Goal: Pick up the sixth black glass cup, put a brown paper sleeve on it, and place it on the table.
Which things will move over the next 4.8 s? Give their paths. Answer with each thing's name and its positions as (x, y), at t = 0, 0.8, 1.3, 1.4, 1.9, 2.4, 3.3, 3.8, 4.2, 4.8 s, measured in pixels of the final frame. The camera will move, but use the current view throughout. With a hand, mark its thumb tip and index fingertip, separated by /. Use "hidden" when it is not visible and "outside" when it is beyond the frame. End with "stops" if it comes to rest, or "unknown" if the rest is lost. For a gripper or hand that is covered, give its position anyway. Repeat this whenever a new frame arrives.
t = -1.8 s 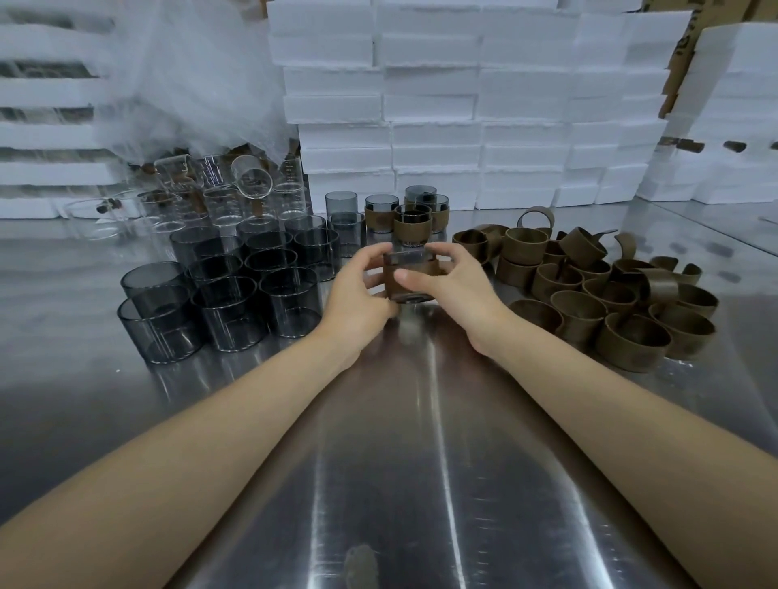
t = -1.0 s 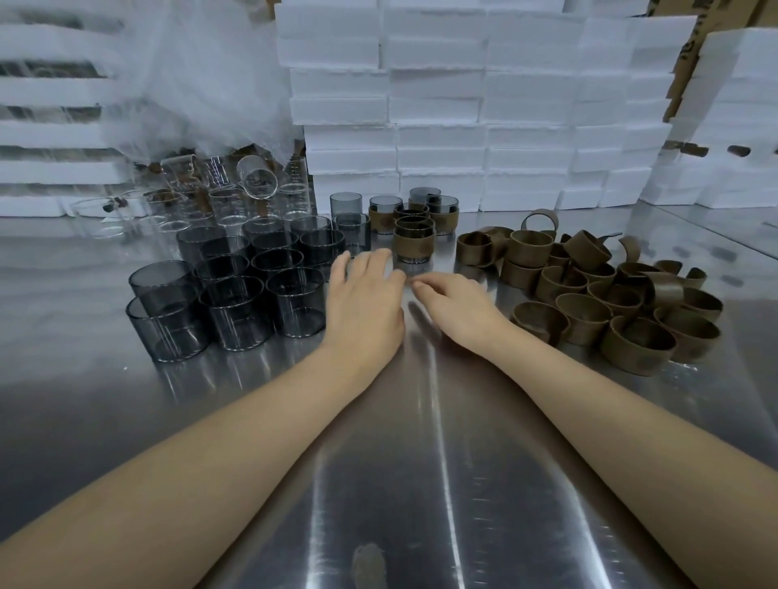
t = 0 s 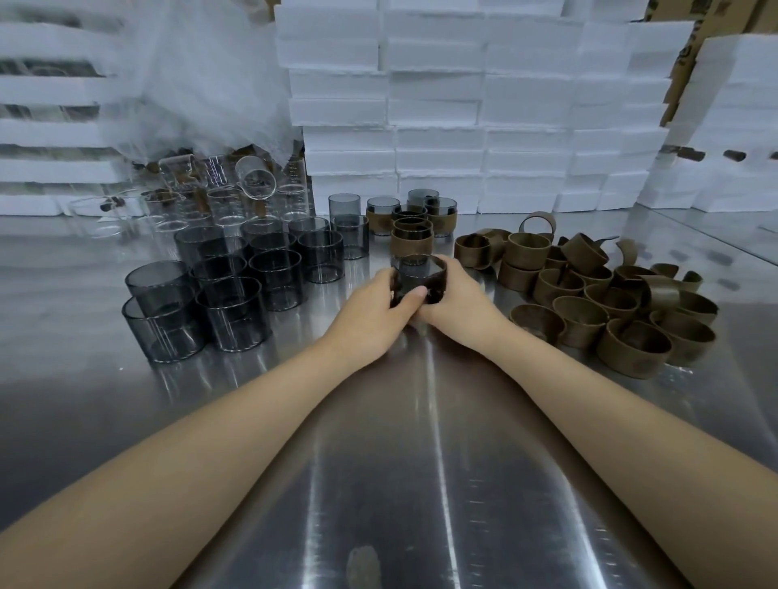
black glass cup: (418, 281) (433, 260) (427, 264) (425, 265) (416, 283) (408, 282) (429, 259) (431, 259) (419, 266) (416, 264)
left hand: (422, 285)/(412, 274) (425, 279)/(427, 233) (399, 261)/(414, 248) (398, 256)/(418, 264) (415, 250)/(407, 267) (438, 285)/(405, 261) (421, 272)/(425, 242) (435, 267)/(416, 215) (438, 274)/(429, 225) (420, 240)/(423, 236)
right hand: (403, 306)/(417, 260) (404, 293)/(423, 241) (406, 306)/(416, 245) (407, 310)/(413, 247) (400, 310)/(399, 252) (402, 311)/(391, 253) (402, 308)/(411, 247) (443, 221)/(392, 243) (433, 229)/(384, 255) (419, 234)/(385, 276)

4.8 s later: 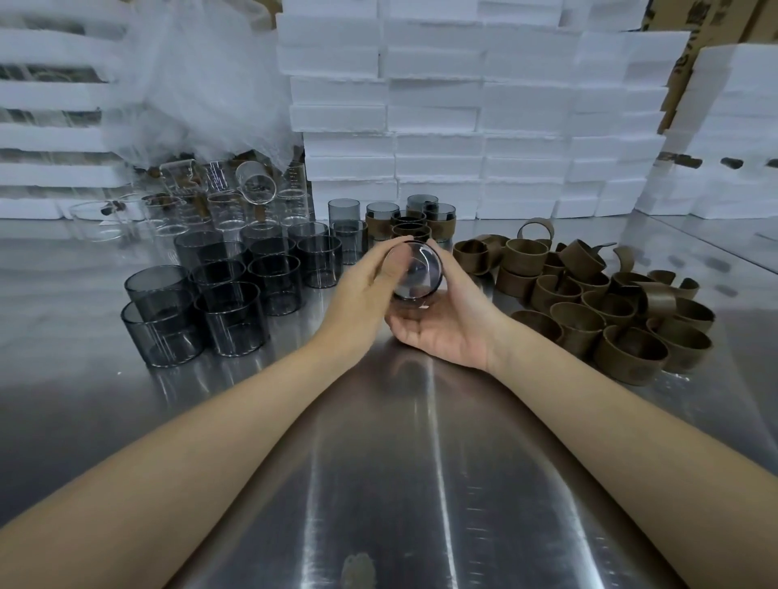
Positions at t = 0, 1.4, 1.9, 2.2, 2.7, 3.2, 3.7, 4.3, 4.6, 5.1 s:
black glass cup: (413, 271) (425, 270) (394, 298) (389, 293) (410, 278) (390, 259) (428, 278) (413, 265) (390, 292) (417, 265)
left hand: (417, 246)/(421, 242) (397, 272)/(427, 232) (365, 239)/(379, 230) (354, 243)/(395, 248) (386, 238)/(422, 258) (424, 269)/(399, 252) (434, 284)/(437, 262) (415, 269)/(401, 228) (354, 238)/(393, 249) (381, 234)/(419, 252)
right hand: (417, 240)/(383, 282) (398, 291)/(415, 261) (378, 335)/(391, 293) (387, 327)/(390, 278) (411, 304)/(410, 234) (434, 260)/(406, 255) (463, 231)/(416, 234) (399, 298)/(412, 262) (396, 320)/(396, 272) (418, 307)/(426, 251)

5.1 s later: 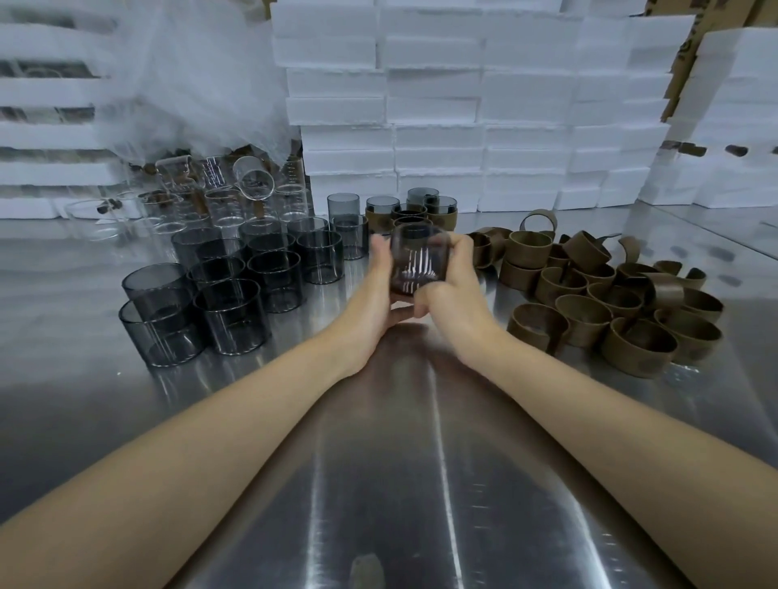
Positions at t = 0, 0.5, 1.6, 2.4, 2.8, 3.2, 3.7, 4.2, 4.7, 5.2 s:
black glass cup: (419, 259) (393, 262) (406, 274) (414, 269) (415, 274) (423, 273) (422, 253) (422, 262) (420, 257) (404, 262)
brown paper sleeve: (539, 328) hidden (462, 253) (421, 262) (420, 267) (428, 270) (422, 244) (423, 266) (421, 264) (404, 263)
left hand: (383, 228)/(421, 246) (398, 245)/(378, 215) (393, 256)/(401, 244) (418, 273)/(424, 245) (409, 284)/(431, 251) (415, 282)/(430, 251) (403, 240)/(419, 240) (398, 240)/(412, 260) (397, 240)/(418, 258) (410, 302)/(392, 235)
right hand: (421, 301)/(429, 244) (458, 272)/(452, 273) (474, 238)/(472, 247) (432, 242)/(417, 237) (428, 251)/(422, 249) (428, 250)/(429, 245) (445, 225)/(421, 238) (444, 229)/(417, 240) (445, 230)/(419, 238) (430, 259)/(408, 243)

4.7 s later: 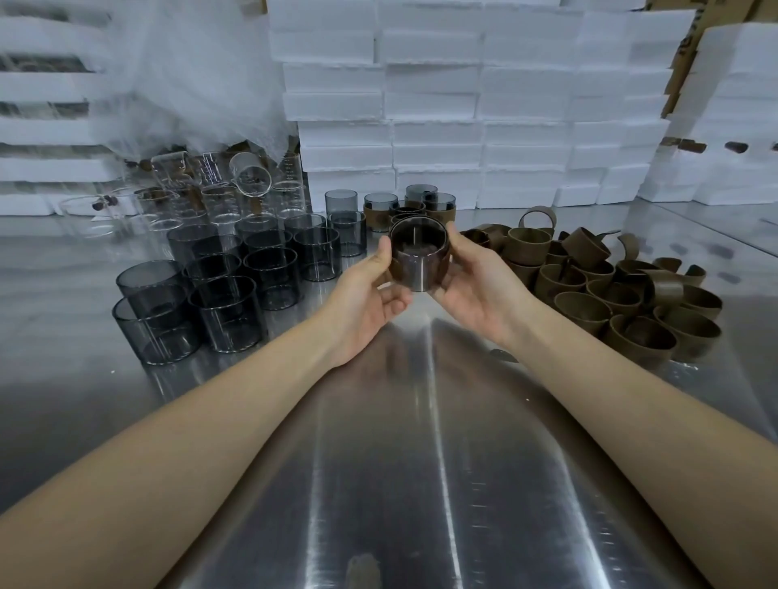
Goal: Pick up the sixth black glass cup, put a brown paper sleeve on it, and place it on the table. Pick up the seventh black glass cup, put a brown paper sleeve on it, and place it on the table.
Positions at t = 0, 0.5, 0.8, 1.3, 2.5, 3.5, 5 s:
black glass cup: (418, 254) (400, 258) (405, 262) (415, 265) (414, 269) (412, 261) (441, 234)
brown paper sleeve: (418, 260) (402, 260) (407, 265) (416, 267) (413, 269) (411, 260) (446, 246)
left hand: (394, 237)/(415, 254) (408, 299)/(389, 231) (408, 304)/(397, 236) (382, 288)/(392, 223) (377, 290)/(401, 244) (409, 288)/(383, 255) (359, 289)/(352, 259)
right hand: (443, 226)/(417, 234) (428, 255)/(406, 240) (432, 244)/(406, 249) (438, 241)/(414, 248) (439, 248)/(414, 251) (442, 248)/(413, 239) (430, 289)/(426, 261)

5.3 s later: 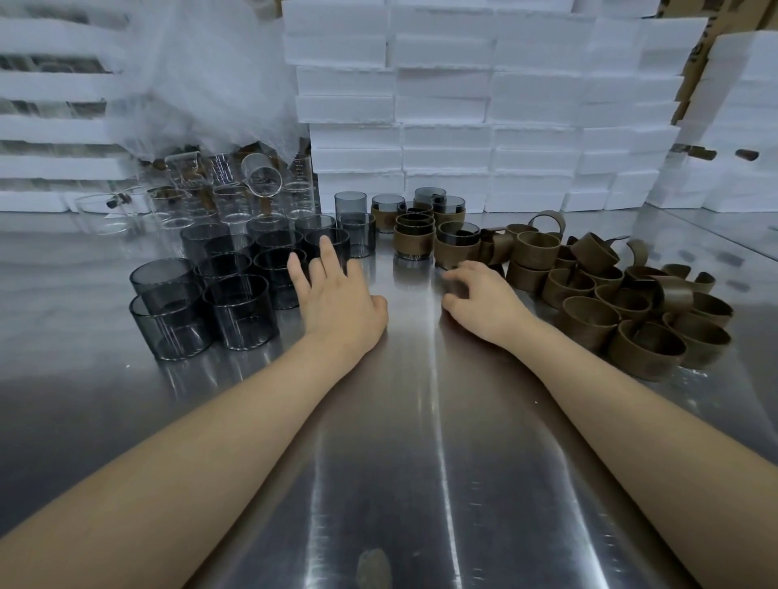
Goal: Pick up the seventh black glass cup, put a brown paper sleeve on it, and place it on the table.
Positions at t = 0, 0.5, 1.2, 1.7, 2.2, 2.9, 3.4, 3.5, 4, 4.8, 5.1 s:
black glass cup: (327, 251) (333, 261) (431, 274) (435, 261) (441, 259) (423, 283) (413, 282) (417, 280) (440, 263) (421, 266) (420, 268)
left hand: (370, 287)/(348, 268) (372, 289)/(363, 271) (431, 281)/(423, 265) (441, 289)/(426, 240) (423, 279)/(422, 239) (414, 253)/(417, 252) (445, 295)/(413, 244) (444, 300)/(410, 236) (425, 284)/(426, 245) (446, 286)/(430, 236) (433, 268)/(430, 239)
right hand: (441, 293)/(443, 267) (440, 292)/(439, 274) (414, 307)/(428, 258) (428, 291)/(429, 234) (416, 296)/(433, 234) (427, 291)/(409, 248) (426, 301)/(401, 248) (416, 301)/(404, 249) (424, 309)/(424, 242) (436, 239)/(385, 286) (432, 241)/(386, 287)

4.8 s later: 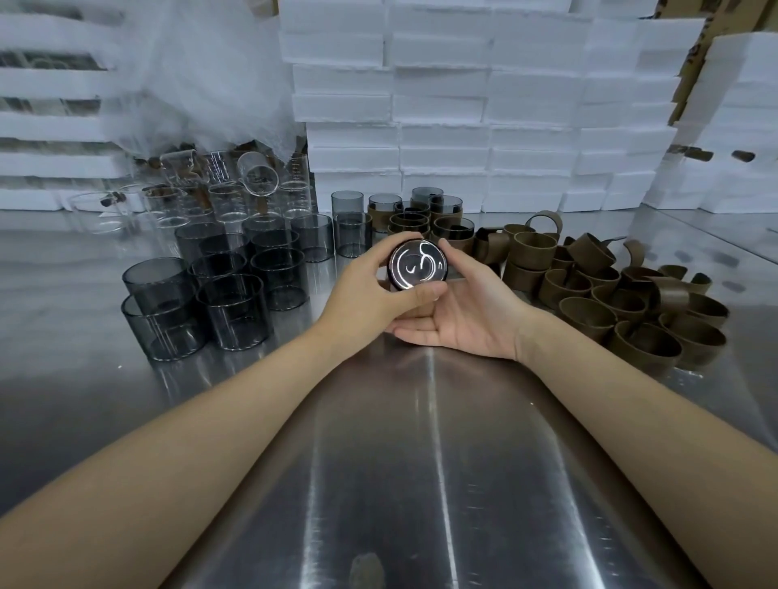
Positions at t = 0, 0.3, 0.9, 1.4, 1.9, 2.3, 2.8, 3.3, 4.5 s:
black glass cup: (417, 266) (415, 268) (404, 279) (403, 278) (409, 277) (405, 277) (431, 266) (407, 280) (396, 255)
left hand: (442, 286)/(426, 236) (429, 268)/(426, 239) (432, 261)/(426, 251) (429, 259)/(425, 251) (439, 295)/(429, 252) (414, 241)/(423, 245) (407, 270)/(442, 244) (386, 236)/(412, 265) (428, 273)/(394, 246)
right hand: (432, 239)/(381, 287) (428, 241)/(382, 287) (421, 258)/(385, 289) (422, 256)/(384, 284) (424, 256)/(385, 288) (425, 244)/(391, 284) (401, 298)/(396, 263) (397, 319)/(420, 283) (431, 266)/(401, 260)

